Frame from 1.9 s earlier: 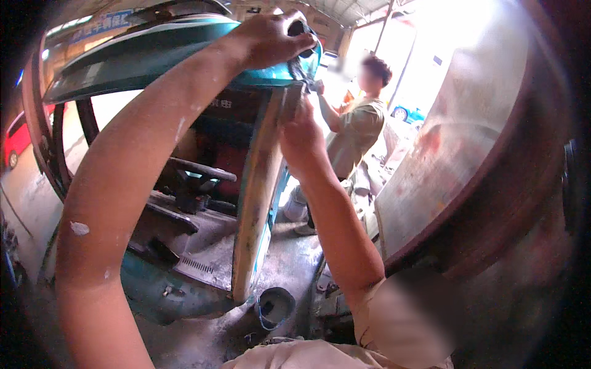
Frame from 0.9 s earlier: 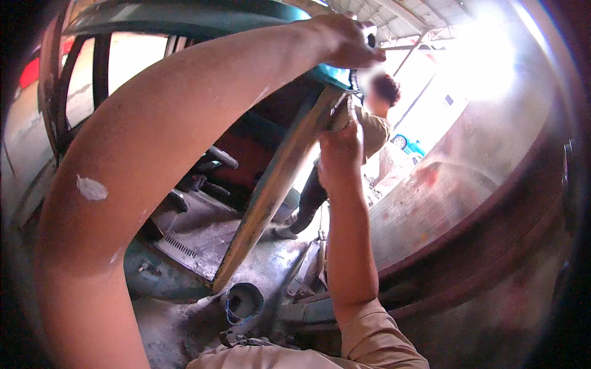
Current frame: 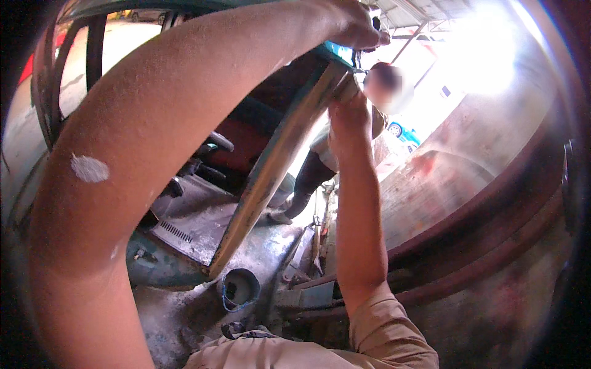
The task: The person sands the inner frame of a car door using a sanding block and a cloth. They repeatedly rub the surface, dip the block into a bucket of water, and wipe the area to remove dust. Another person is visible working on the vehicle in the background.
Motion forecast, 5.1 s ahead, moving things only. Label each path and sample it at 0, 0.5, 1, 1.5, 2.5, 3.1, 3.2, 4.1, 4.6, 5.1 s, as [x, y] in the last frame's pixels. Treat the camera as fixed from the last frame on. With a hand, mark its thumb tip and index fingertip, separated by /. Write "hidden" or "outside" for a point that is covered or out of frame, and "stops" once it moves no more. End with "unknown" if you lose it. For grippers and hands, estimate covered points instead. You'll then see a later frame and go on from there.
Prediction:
dark blue cloth: [374, 25] [379, 26] [378, 27] [378, 21] [379, 28] [352, 25] [347, 27] [325, 61] [248, 206] [329, 88]
flat sanding block: [346, 90] [353, 87] [345, 98] [351, 80] [351, 91] [327, 116] [320, 125] [289, 236] [291, 256] [284, 265]
left hand: [386, 35]/[370, 14] [390, 38]/[373, 16] [388, 43]/[370, 20] [387, 38]/[370, 12] [397, 53]/[381, 25] [353, 56]/[357, 15] [349, 54]/[353, 14] [321, 95]/[319, 93] [248, 219]/[249, 217] [323, 85]/[330, 85]
right hand: [332, 92]/[338, 73] [337, 88]/[335, 81] [331, 97]/[342, 81] [334, 85]/[334, 75] [334, 97]/[335, 83] [325, 129]/[332, 105] [321, 140]/[328, 115] [294, 251]/[286, 226] [295, 263]/[286, 245] [288, 270]/[280, 255]

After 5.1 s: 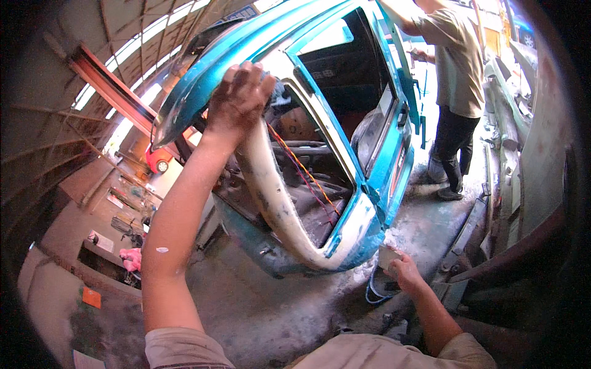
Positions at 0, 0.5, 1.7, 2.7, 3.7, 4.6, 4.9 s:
dark blue cloth: [270, 89] [293, 201] [196, 77] [238, 131] [366, 297] [366, 298] [368, 289]
flat sanding block: [389, 258] [384, 252] [381, 247] [390, 265] [383, 280] [385, 284] [390, 288]
left hand: [260, 94]/[267, 86] [287, 211]/[289, 198] [206, 72]/[188, 62] [232, 136]/[232, 124] [374, 283]/[370, 289] [374, 290]/[374, 293] [376, 288]/[371, 288]
right hand: [390, 264]/[387, 247] [384, 273]/[380, 246] [389, 241]/[381, 240] [399, 258]/[389, 259] [392, 279]/[389, 275] [391, 283]/[385, 277] [397, 281]/[386, 281]

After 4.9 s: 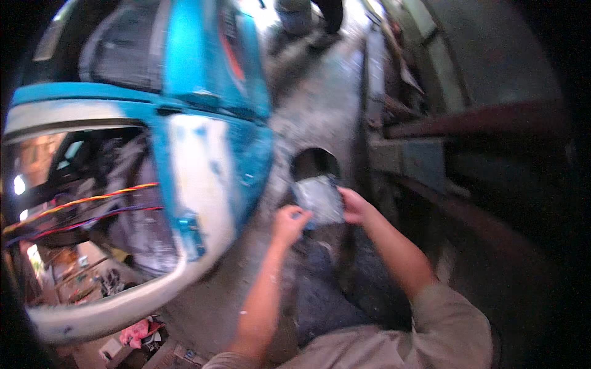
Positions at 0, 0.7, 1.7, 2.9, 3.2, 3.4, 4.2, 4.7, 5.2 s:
dark blue cloth: [303, 222] [295, 229] [300, 228] [305, 195] [313, 183] [313, 184] [316, 189] [318, 194] [163, 204]
flat sanding block: [331, 199] [383, 215] hidden hidden hidden hidden hidden hidden hidden
gray sandpaper sheet: [317, 200] [301, 208] [312, 207] [328, 183] [348, 180] [342, 177] [337, 171] [334, 167] [310, 150]
left hand: [312, 214]/[306, 216] [301, 220]/[294, 224] [307, 220]/[300, 223] [308, 187]/[301, 184] [320, 188]/[314, 181] [321, 189]/[315, 183] [333, 186]/[327, 185] [319, 191]/[312, 185] [165, 225]/[155, 182]
right hand: [334, 185]/[318, 193] [383, 211]/[385, 210] [358, 225]/[360, 215] [331, 190]/[333, 182] [352, 192]/[350, 179] [345, 182]/[343, 178] [319, 168]/[322, 162] [338, 171]/[342, 166] [322, 165]/[310, 145]

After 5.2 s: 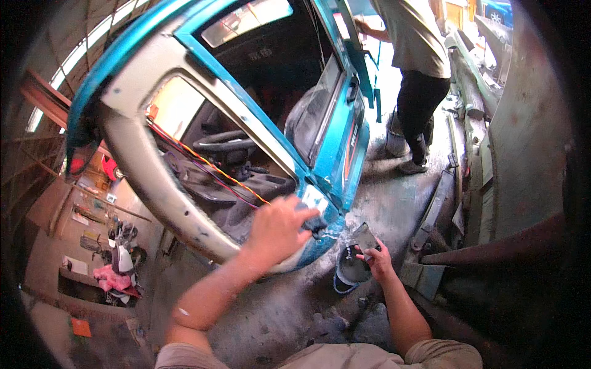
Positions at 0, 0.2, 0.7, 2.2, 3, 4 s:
dark blue cloth: [312, 222] [264, 139] [144, 27] [140, 38] [99, 48] [118, 38]
gray sandpaper sheet: [365, 239] [355, 230] [266, 136] [169, 95] [271, 171] [248, 143]
left hand: [307, 230]/[315, 213] [243, 130]/[253, 110] [123, 19]/[129, 6] [125, 28]/[127, 22] [91, 39]/[93, 31] [112, 30]/[117, 24]
right hand: [367, 250]/[366, 237] [353, 237]/[352, 226] [267, 161]/[262, 122] [177, 114]/[168, 69] [270, 189]/[265, 158] [247, 167]/[249, 129]

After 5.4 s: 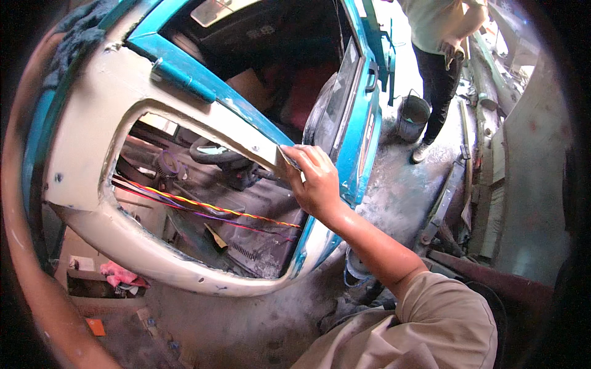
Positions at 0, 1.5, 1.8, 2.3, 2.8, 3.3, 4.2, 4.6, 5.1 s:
dark blue cloth: [78, 37] [114, 12] [99, 22] [105, 21] hidden hidden hidden hidden hidden
gray sandpaper sheet: [289, 161] [250, 134] [231, 111] [268, 127] [236, 106] [269, 134] [289, 141] [274, 119] [268, 103]
left hand: [55, 41]/[61, 35] [83, 17]/[96, 6] [77, 20]/[85, 11] [99, 5]/outside [80, 39]/outside [88, 32]/[95, 15] [104, 24]/[96, 11] [106, 33]/[95, 24] [103, 32]/[93, 26]
right hand: [291, 165]/[287, 149] [243, 127]/[247, 121] [222, 111]/[226, 105] [258, 120]/[262, 114] [223, 107]/[229, 101] [257, 126]/[260, 121] [274, 137]/[278, 130] [250, 112]/[255, 106] [256, 111]/[262, 108]

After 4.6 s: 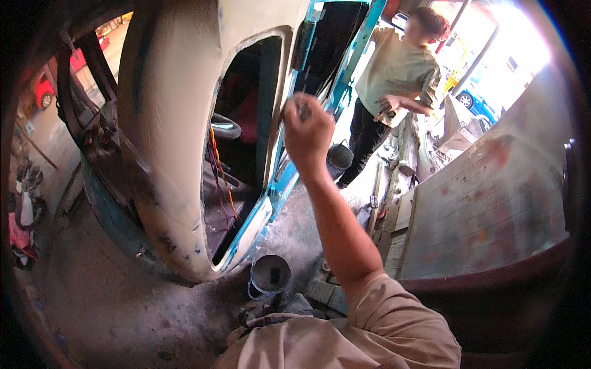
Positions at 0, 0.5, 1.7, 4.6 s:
gray sandpaper sheet: [302, 111] [299, 98] [279, 134] [261, 183]
right hand: [290, 96]/[290, 94] [288, 98]/[290, 99] [266, 136]/[269, 137] [261, 185]/[263, 181]

